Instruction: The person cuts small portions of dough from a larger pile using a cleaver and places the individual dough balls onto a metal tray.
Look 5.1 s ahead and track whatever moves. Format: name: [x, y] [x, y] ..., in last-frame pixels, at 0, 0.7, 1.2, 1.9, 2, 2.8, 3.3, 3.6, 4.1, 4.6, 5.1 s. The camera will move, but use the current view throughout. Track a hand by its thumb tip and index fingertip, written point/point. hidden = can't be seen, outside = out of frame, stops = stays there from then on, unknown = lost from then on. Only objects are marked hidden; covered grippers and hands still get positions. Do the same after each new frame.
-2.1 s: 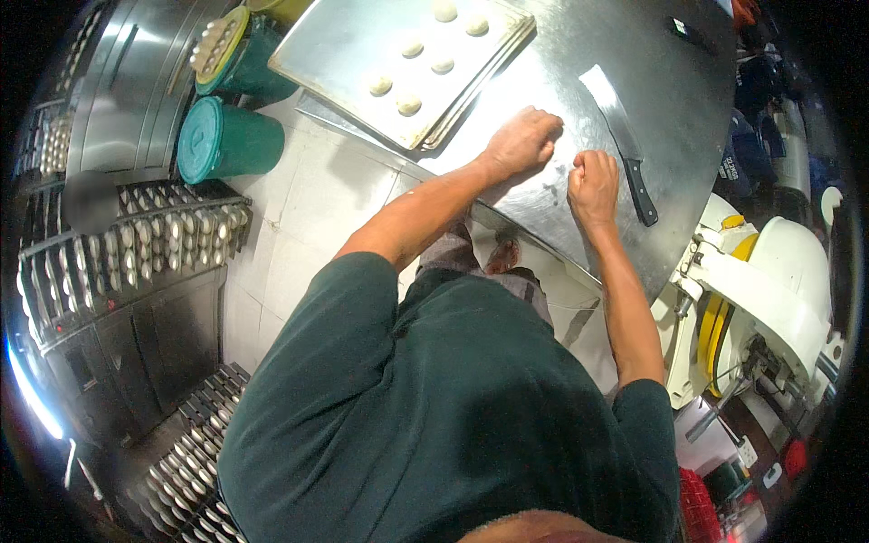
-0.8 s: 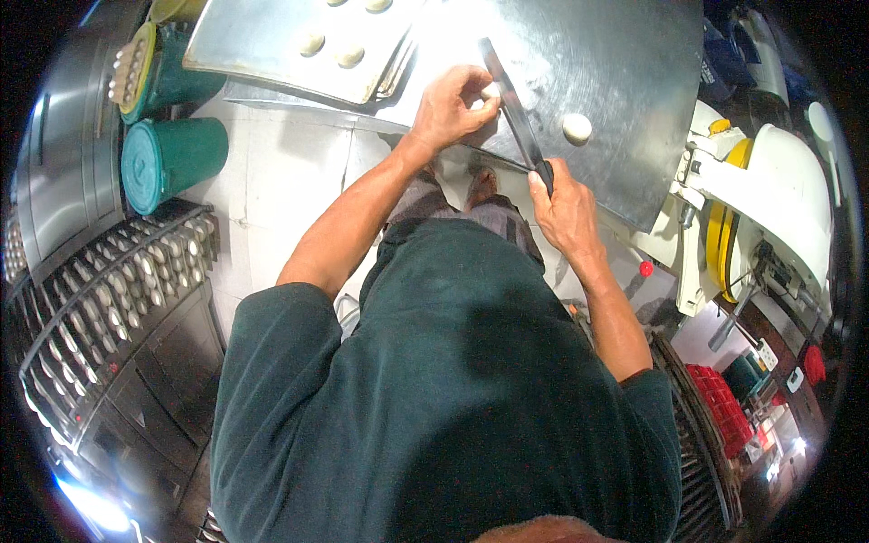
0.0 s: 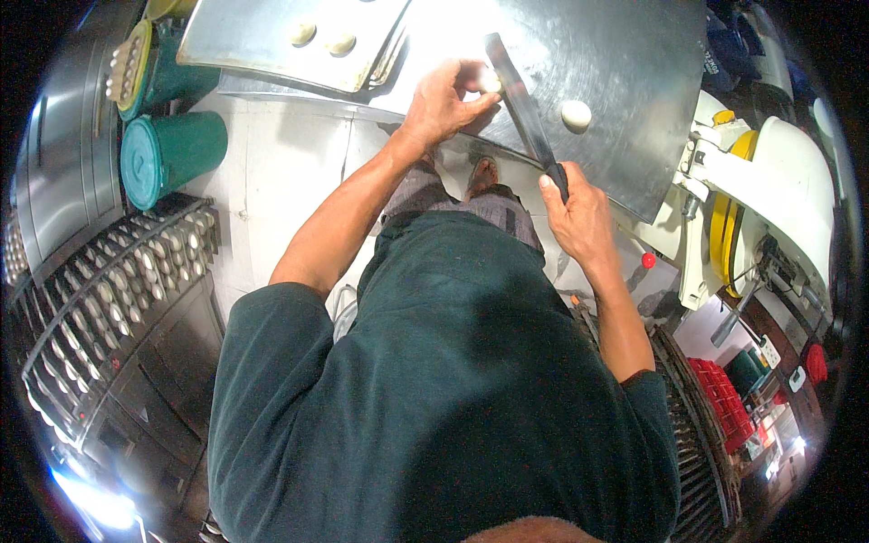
black-handled cleaver: [527, 115] [531, 122] [540, 116] [588, 126] [603, 144] [596, 153] [581, 122] [594, 67] [593, 29] [593, 29] [588, 52]
small dough ball: [489, 80] [491, 85] [492, 89] [489, 91] [489, 91] [489, 91] [489, 91] [489, 91] [485, 77] outside hidden
small dough ball: [576, 114] [576, 114] [576, 114] [569, 111] [574, 114] [571, 117] [569, 117] [572, 122] [266, 24] [262, 20] hidden
left hand: [494, 96]/[479, 64] [495, 102]/[483, 70] [504, 107]/[493, 72] [570, 123]/[566, 91] [572, 125]/[568, 90] [567, 133]/[564, 95] [565, 132]/[565, 96] [556, 132]/[565, 95] [280, 32]/[266, 10] [282, 34]/[273, 4] unknown
right hand: [544, 180]/[554, 174] [548, 187]/[556, 181] [562, 179]/[571, 179] [603, 189]/[609, 187] [608, 211]/[613, 208] [601, 224]/[606, 223] [599, 180]/[606, 172] [614, 128]/[628, 107] [473, 86]/[472, 60] outside [603, 92]/[631, 91]

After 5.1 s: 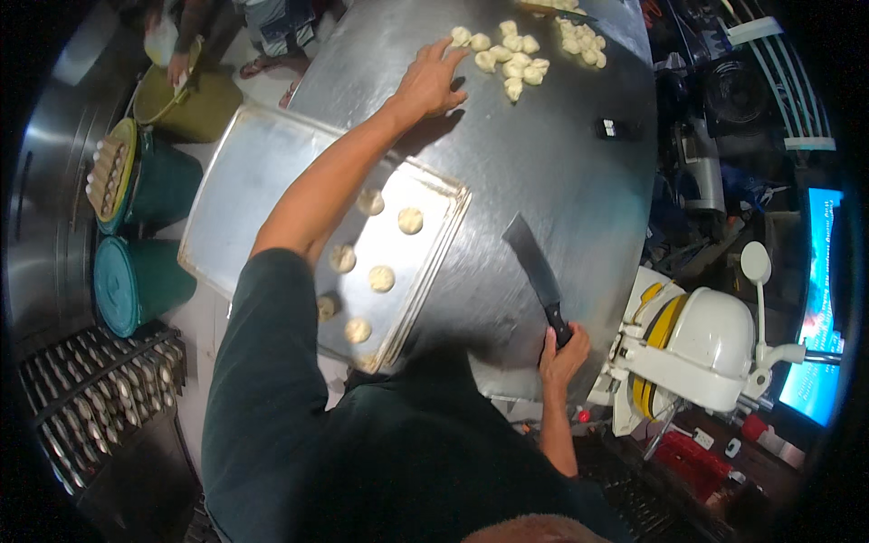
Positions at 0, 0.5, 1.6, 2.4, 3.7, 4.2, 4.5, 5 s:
black-handled cleaver: [540, 278] [569, 243] [596, 299] stops
small dough ball: [460, 37] [455, 56] hidden hidden hidden hidden hidden hidden
left hand: [458, 90]/[465, 52] [457, 69]/[457, 57] [466, 325]/[471, 316] [504, 308]/[508, 300] [485, 322]/[491, 304] [501, 314]/[510, 298] [501, 298]/[512, 280] [485, 294]/[496, 278]
right hand: [549, 329]/[572, 321] [567, 303]/[588, 298] [521, 361]/[519, 355] [532, 308]/[533, 300] [530, 344]/[530, 338] [533, 328]/[534, 322] [531, 303]/[532, 300] [536, 306]/[537, 302]

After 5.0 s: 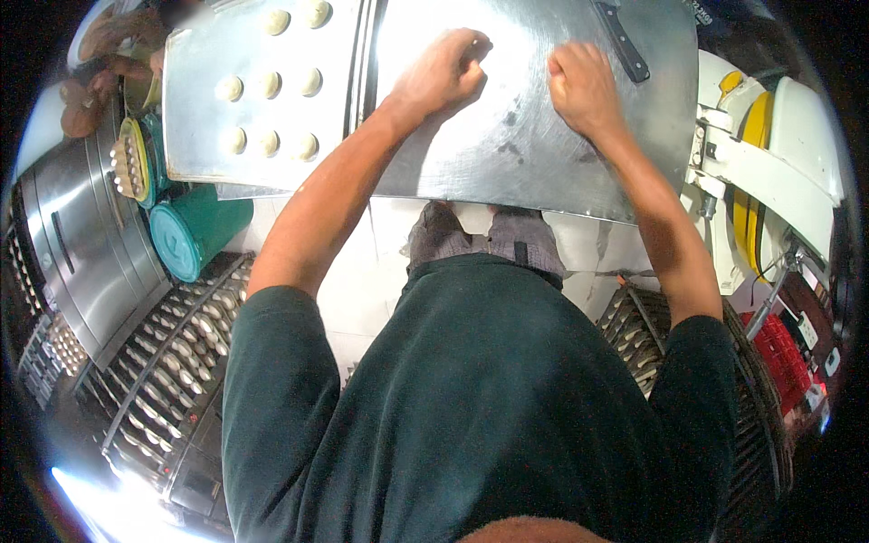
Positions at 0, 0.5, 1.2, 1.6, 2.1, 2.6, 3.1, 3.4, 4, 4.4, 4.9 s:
black-handled cleaver: [615, 30] [615, 30] [615, 30] [615, 30] [615, 30] [567, 33] [524, 108] [507, 89] [522, 115] [533, 115] [510, 102]
left hand: [472, 64]/[480, 42] [455, 61]/[459, 40] [495, 37]/[502, 22] [458, 71]/[469, 49] [507, 71]/[499, 26] [484, 98]/[457, 59] [486, 92]/[468, 70] [489, 93]/[471, 68] [493, 105]/[472, 78] stops
right hand: [558, 71]/[557, 65] [554, 64]/[555, 57] [537, 35]/[536, 27] [573, 86]/[571, 77] [549, 78]/[550, 57] [581, 80]/[595, 73] [560, 179]/[573, 172] [544, 153]/[557, 147] [559, 183]/[572, 178] [569, 192]/[581, 186] [543, 168]/[559, 164]

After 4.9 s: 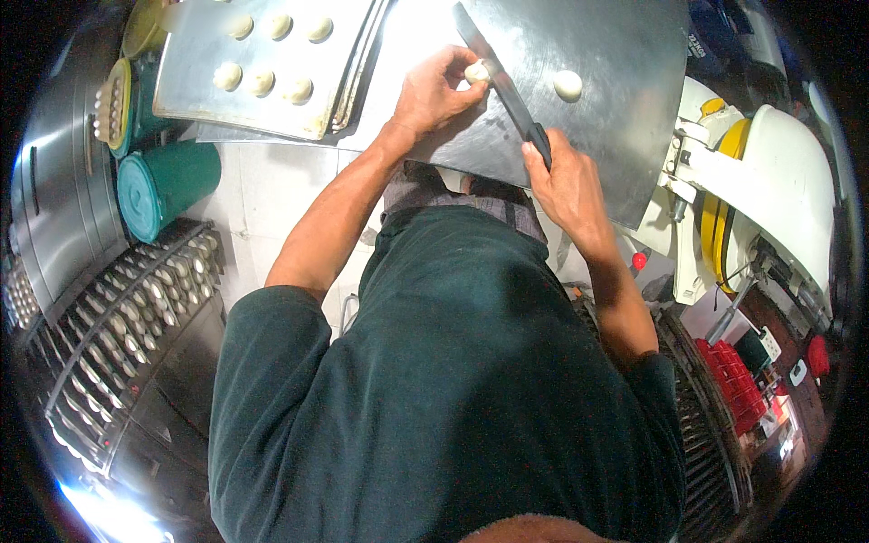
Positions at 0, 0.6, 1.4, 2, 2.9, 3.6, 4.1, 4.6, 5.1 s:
black-handled cleaver: [504, 84] [587, 113] [579, 105] [592, 145] [585, 34] stops
small dough ball: [477, 75] [475, 76] [475, 76] [475, 76] [475, 76] [203, 28] [205, 33] stops
small dough ball: [568, 86] [564, 87] [562, 91] [563, 96] [403, 59] [208, 69] [198, 82] stops
left hand: [487, 88]/[470, 62] [561, 97]/[555, 71] [560, 105]/[550, 77] [561, 113]/[553, 80] [423, 77]/[398, 37] [223, 76]/[207, 52] outside outside [535, 3]/outside
right hand: [527, 147]/[541, 147] [596, 177]/[604, 176] [585, 168]/[597, 170] [596, 210]/[602, 212] [535, 100]/[546, 64] [209, 42]/[206, 18] outside [520, 74]/[527, 46] [536, 40]/[548, 23]

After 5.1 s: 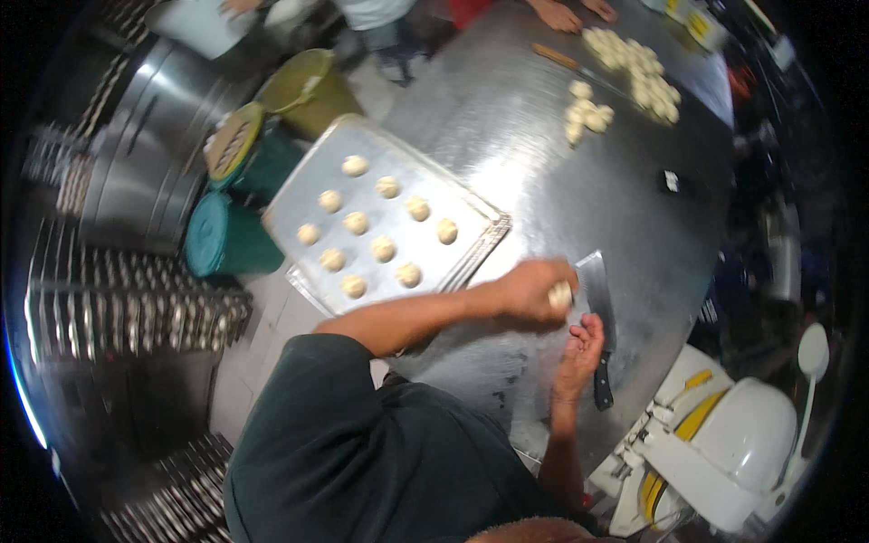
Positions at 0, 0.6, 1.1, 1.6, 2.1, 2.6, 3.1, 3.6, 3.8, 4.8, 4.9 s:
left hand: [565, 313]/[570, 288] [503, 331]/[505, 327] [514, 348]/[518, 340] [506, 357]/[513, 347] [490, 340]/[499, 328] [484, 336]/[486, 320] [488, 355]/[491, 341] [502, 354]/[511, 335] [486, 341]/[499, 325] [501, 348]/[510, 329] [479, 345]/[491, 325]
right hand: [555, 340]/[572, 323] [528, 356]/[531, 348] [540, 362]/[542, 351] [539, 367]/[540, 357] [546, 380]/[547, 371] [536, 412]/[538, 406] [526, 415]/[530, 408] [528, 391]/[530, 387] [538, 397]/[541, 392] [528, 396]/[531, 392] [539, 404]/[541, 400]

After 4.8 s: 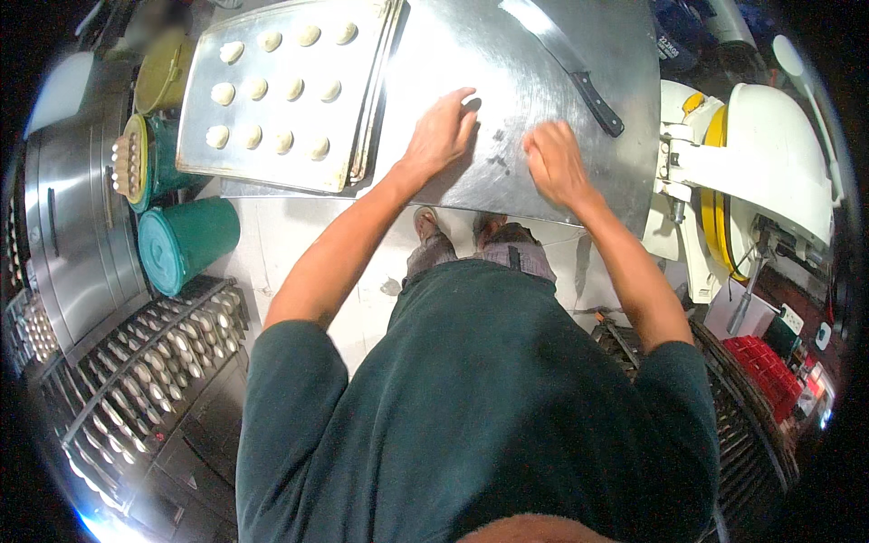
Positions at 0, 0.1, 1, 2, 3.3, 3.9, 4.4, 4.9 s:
black-handled cleaver: [568, 62] [568, 62] [568, 62] [553, 49] [506, 139] [488, 130] [502, 160] [520, 149]
left hand: [471, 114]/[469, 90] [447, 125]/[447, 100] [486, 94]/[487, 69] [473, 127]/[471, 81] [479, 132]/[467, 106] [478, 139]/[464, 115] [480, 141]/[465, 117] [489, 147]/[475, 114]
right hand: [532, 154]/[533, 149] [550, 160]/[549, 154] [509, 97]/[509, 91] [573, 108]/[581, 79] [537, 197]/[544, 186] [523, 191]/[530, 183] [536, 217]/[543, 207] [553, 207]/[560, 198]

